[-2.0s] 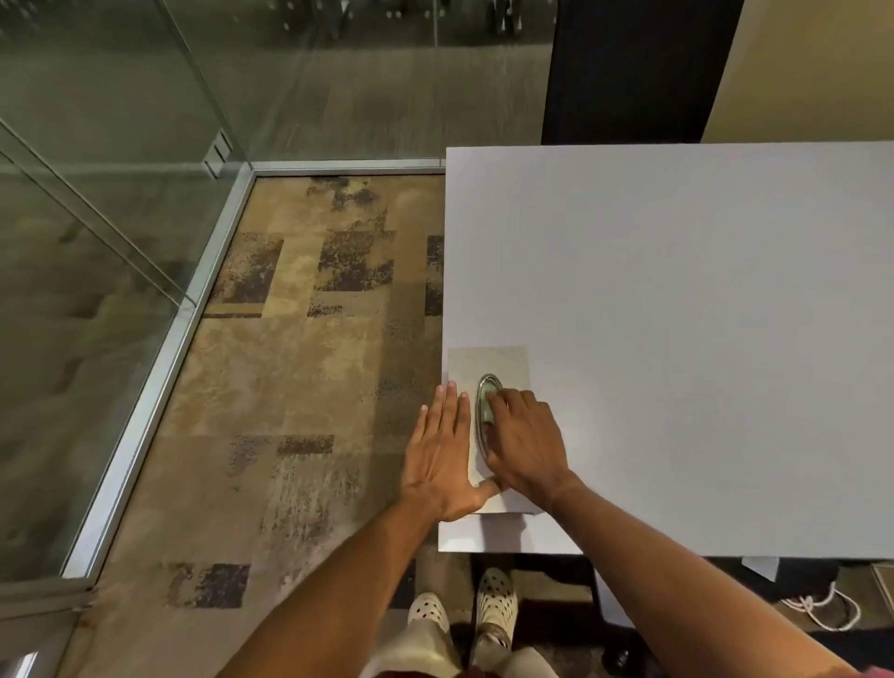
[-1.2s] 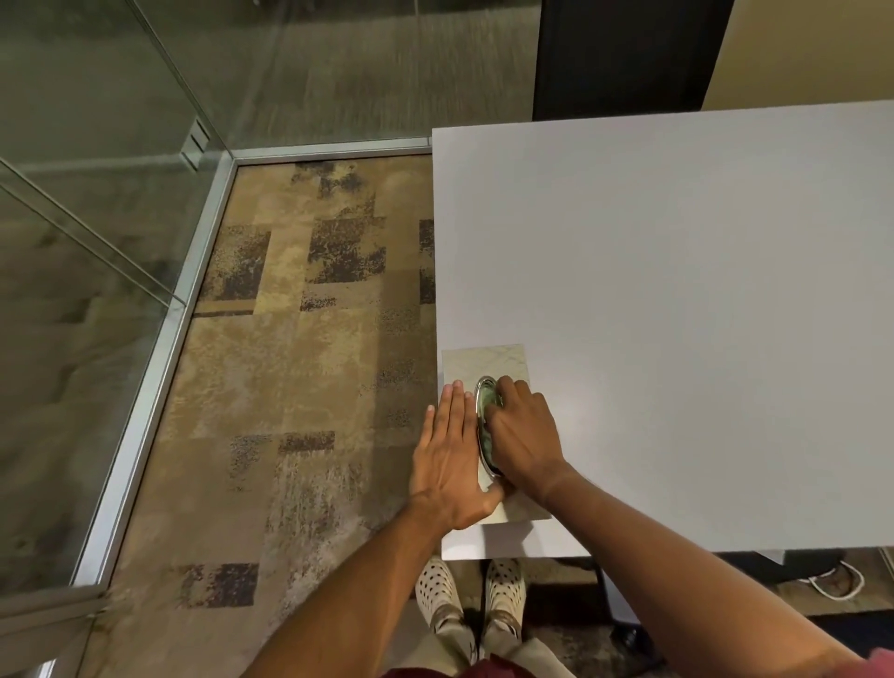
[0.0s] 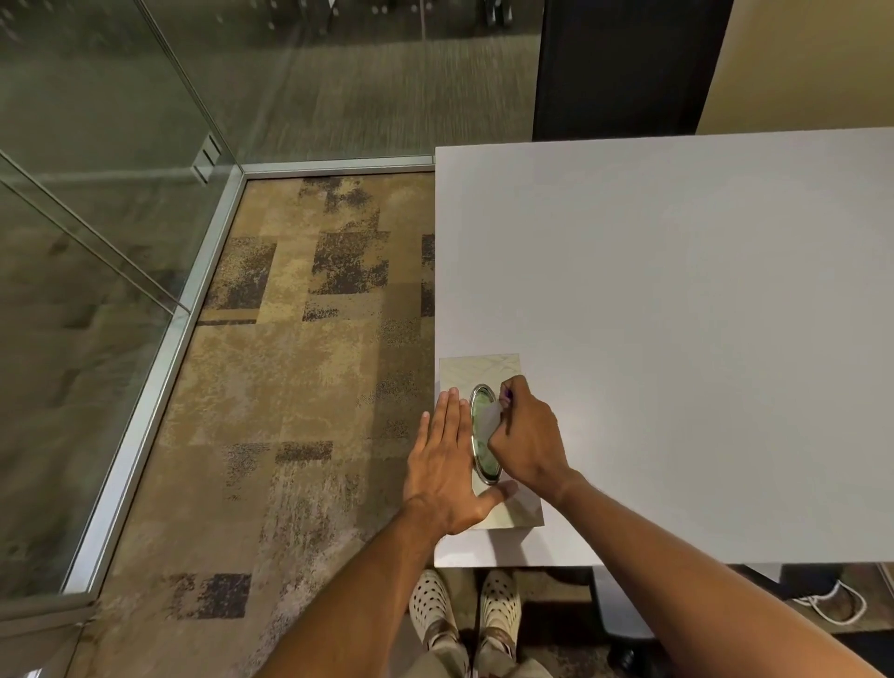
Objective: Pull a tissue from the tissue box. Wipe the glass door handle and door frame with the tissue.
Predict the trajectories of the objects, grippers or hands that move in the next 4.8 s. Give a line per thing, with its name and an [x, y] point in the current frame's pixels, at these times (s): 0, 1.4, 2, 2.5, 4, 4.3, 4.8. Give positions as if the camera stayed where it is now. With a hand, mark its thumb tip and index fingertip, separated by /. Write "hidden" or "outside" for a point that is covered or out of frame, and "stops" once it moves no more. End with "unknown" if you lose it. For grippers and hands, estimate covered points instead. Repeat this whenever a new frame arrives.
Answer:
white paper tissue: [489, 417] [485, 373] [422, 322] [192, 345] hidden hidden hidden
left hand: [518, 479]/[463, 397] [499, 459]/[439, 382] [405, 415]/[321, 345] [156, 453]/outside unknown
right hand: [495, 403]/[501, 405] [493, 360]/[484, 358] [431, 334]/[416, 336] [229, 357]/[193, 333] unknown

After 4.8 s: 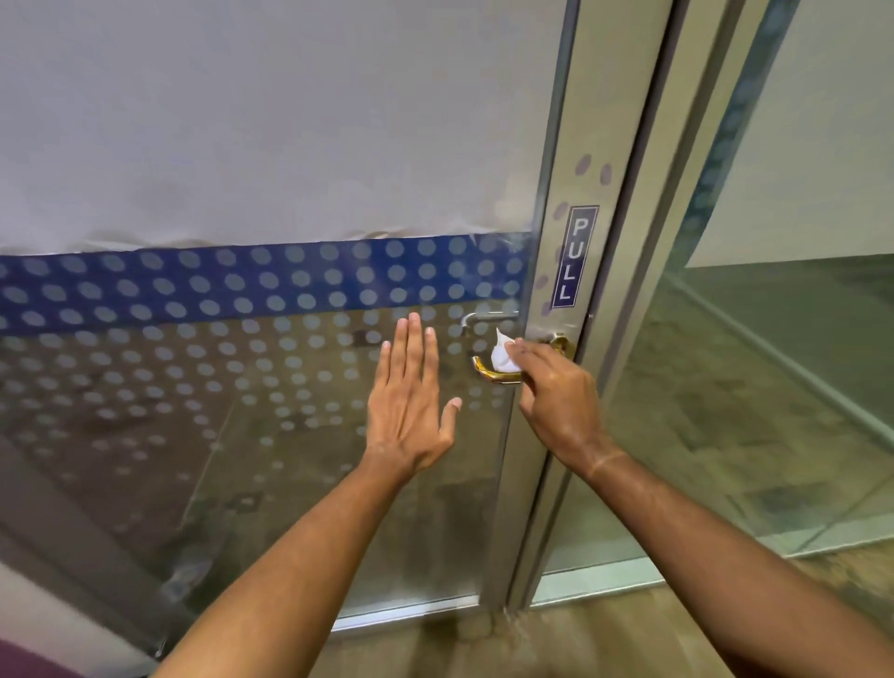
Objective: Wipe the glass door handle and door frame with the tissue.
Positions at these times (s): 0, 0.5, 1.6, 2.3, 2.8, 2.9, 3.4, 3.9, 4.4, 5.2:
white paper tissue: [504, 354] [469, 362] [475, 370] [488, 374] [549, 366] [550, 362] [565, 374] [572, 390] [560, 338] [553, 337]
left hand: [457, 396]/[422, 326] [447, 360]/[424, 298] [465, 326]/[437, 279] [472, 316]/[453, 269] [476, 308]/[457, 262] [475, 308]/[458, 263] [475, 308]/[457, 263] [475, 305]/[458, 258] [481, 286]/[454, 241] [481, 288]/[457, 241]
right hand: [531, 378]/[508, 346] [488, 374]/[473, 360] [500, 391]/[484, 362] [522, 377]/[500, 365] [590, 379]/[554, 359] [587, 379]/[562, 352] [560, 382]/[565, 349] [571, 401]/[574, 373] [579, 346]/[563, 324] [556, 344]/[554, 332]

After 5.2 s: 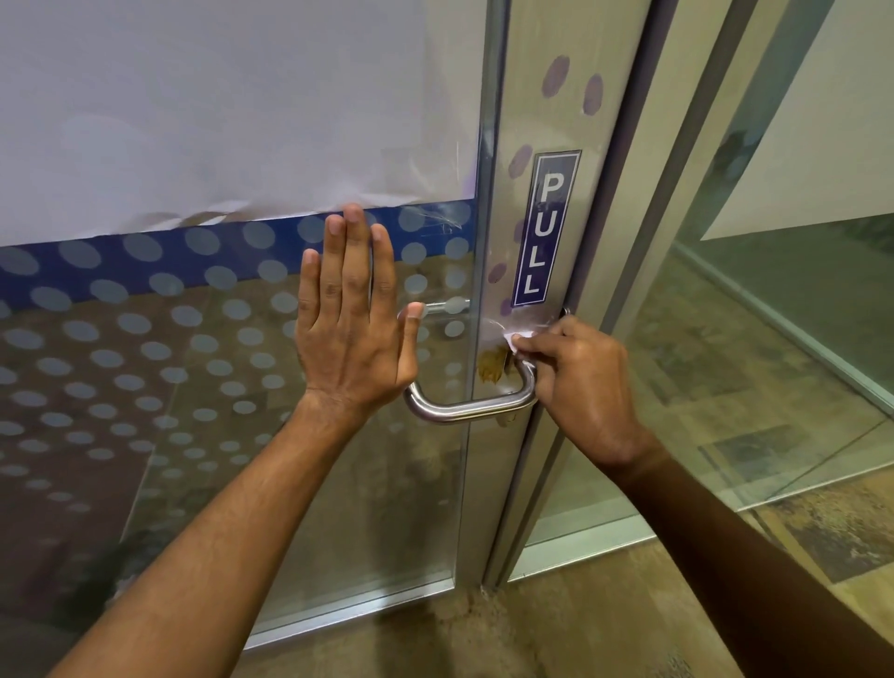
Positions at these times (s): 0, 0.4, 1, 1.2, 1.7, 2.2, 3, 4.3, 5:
white paper tissue: [518, 343] [520, 341] [535, 411] [513, 406] [554, 404] [550, 360] [546, 352] [499, 387] [503, 357]
right hand: [522, 353]/[520, 336] [523, 356]/[518, 338] [525, 381]/[531, 363] [512, 404]/[515, 381] [555, 398]/[544, 379] [552, 365]/[557, 350] [539, 385]/[546, 355] [483, 427]/[485, 410] [458, 416]/[493, 358]

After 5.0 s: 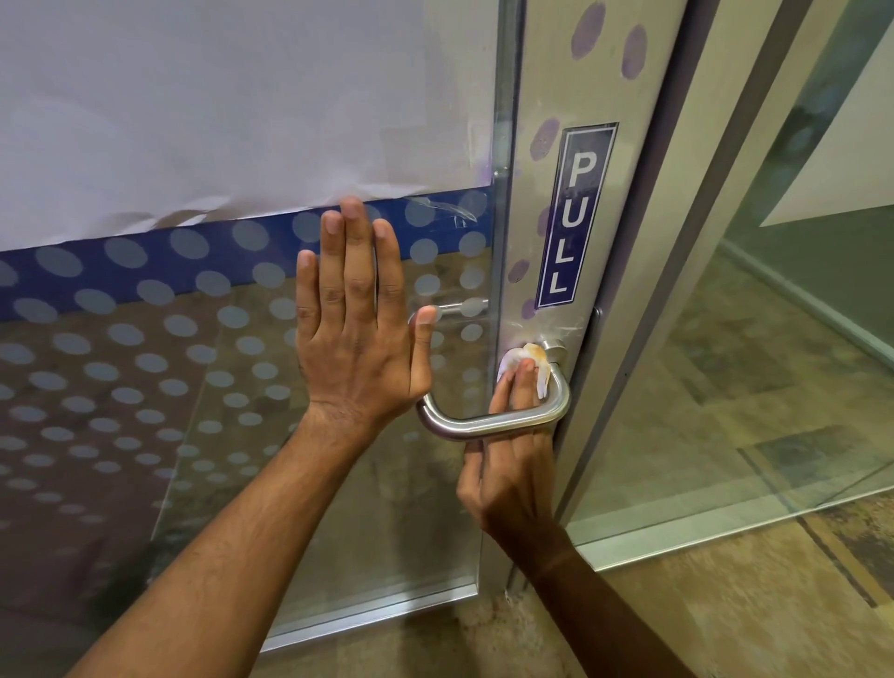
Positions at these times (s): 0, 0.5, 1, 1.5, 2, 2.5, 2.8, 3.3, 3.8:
white paper tissue: [525, 363] [522, 366] [518, 375] [516, 356] [523, 372] [514, 386] [513, 387] [516, 368] [509, 371]
right hand: [477, 428]/[514, 365] [457, 428]/[504, 364] [473, 435]/[503, 375] [460, 422]/[505, 351] [471, 430]/[500, 375] [473, 441]/[500, 390] [488, 444]/[501, 393] [481, 432]/[500, 366] [498, 429]/[504, 364]

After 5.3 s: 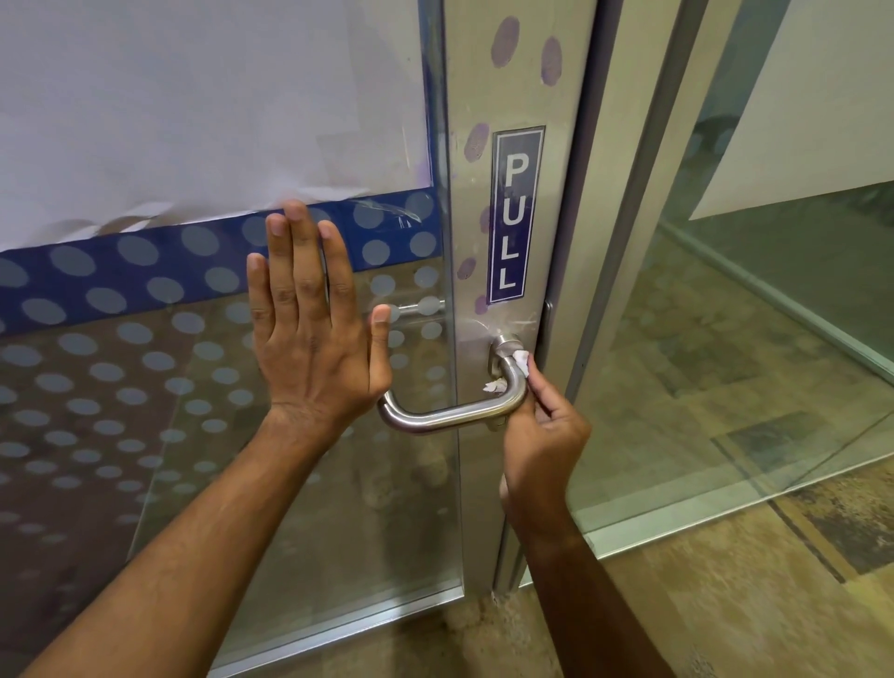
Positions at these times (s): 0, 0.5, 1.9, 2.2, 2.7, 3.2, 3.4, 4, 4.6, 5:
white paper tissue: [508, 375] [486, 385] [465, 390] [471, 405] [530, 375] [527, 352] [527, 359] [560, 310] [569, 35] [540, 43]
left hand: [373, 284]/[299, 215] [372, 285]/[297, 214] [369, 288]/[299, 221] [369, 288]/[301, 220] [370, 288]/[304, 218] [374, 292]/[312, 223] [375, 295]/[313, 223] [379, 297]/[315, 201] [372, 113]/outside [377, 96]/outside
right hand: [512, 392]/[534, 357] [489, 399]/[497, 378] [473, 422]/[464, 385] [477, 443]/[466, 446] [520, 402]/[533, 376] [526, 377]/[536, 343] [526, 395]/[523, 373] [567, 332]/[581, 285] [587, 67]/[605, 2] [566, 36]/[565, 7]

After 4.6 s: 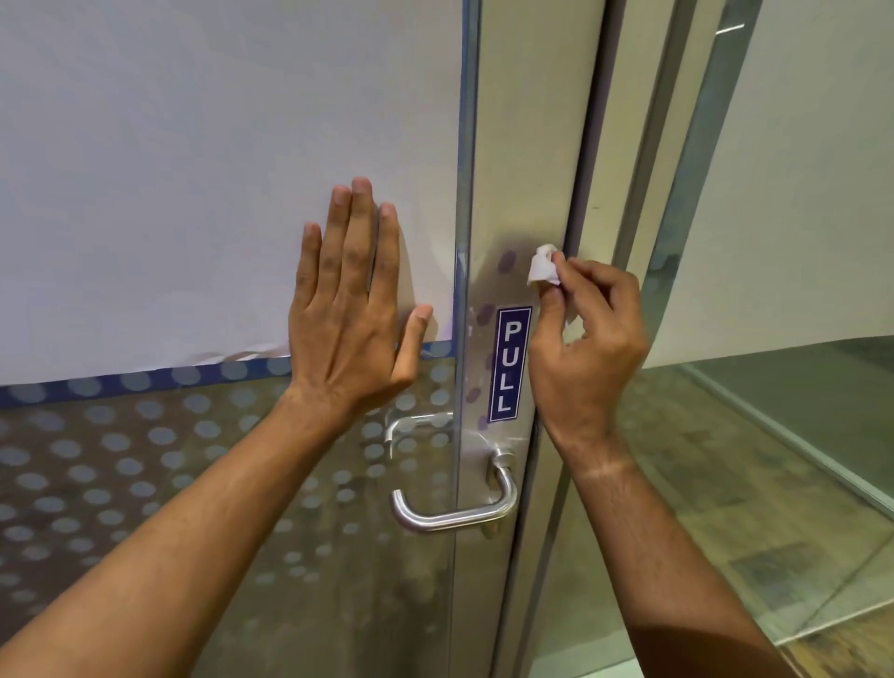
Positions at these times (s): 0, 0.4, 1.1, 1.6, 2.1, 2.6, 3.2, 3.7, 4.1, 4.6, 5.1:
white paper tissue: [545, 266] [527, 270] [577, 219] [534, 308] [515, 274] [535, 270] [542, 277] [537, 262] [539, 269] [533, 276] [529, 288]
left hand: [418, 295]/[368, 190] [422, 285]/[373, 185] [423, 284]/[372, 188] [425, 284]/[373, 188] [426, 286]/[371, 186] [426, 286]/[372, 187] [419, 282]/[372, 188] [421, 282]/[374, 188] [430, 289]/[377, 195] [436, 297]/[386, 205] [448, 312]/[387, 209]
right hand: [557, 283]/[566, 252] [543, 269]/[542, 253] [605, 207]/[609, 189] [553, 274]/[532, 280] [531, 262]/[536, 252] [493, 298]/[526, 247] [472, 296]/[536, 247] [467, 284]/[527, 231] [468, 294]/[529, 239] [468, 305]/[521, 248] [464, 319]/[516, 261]

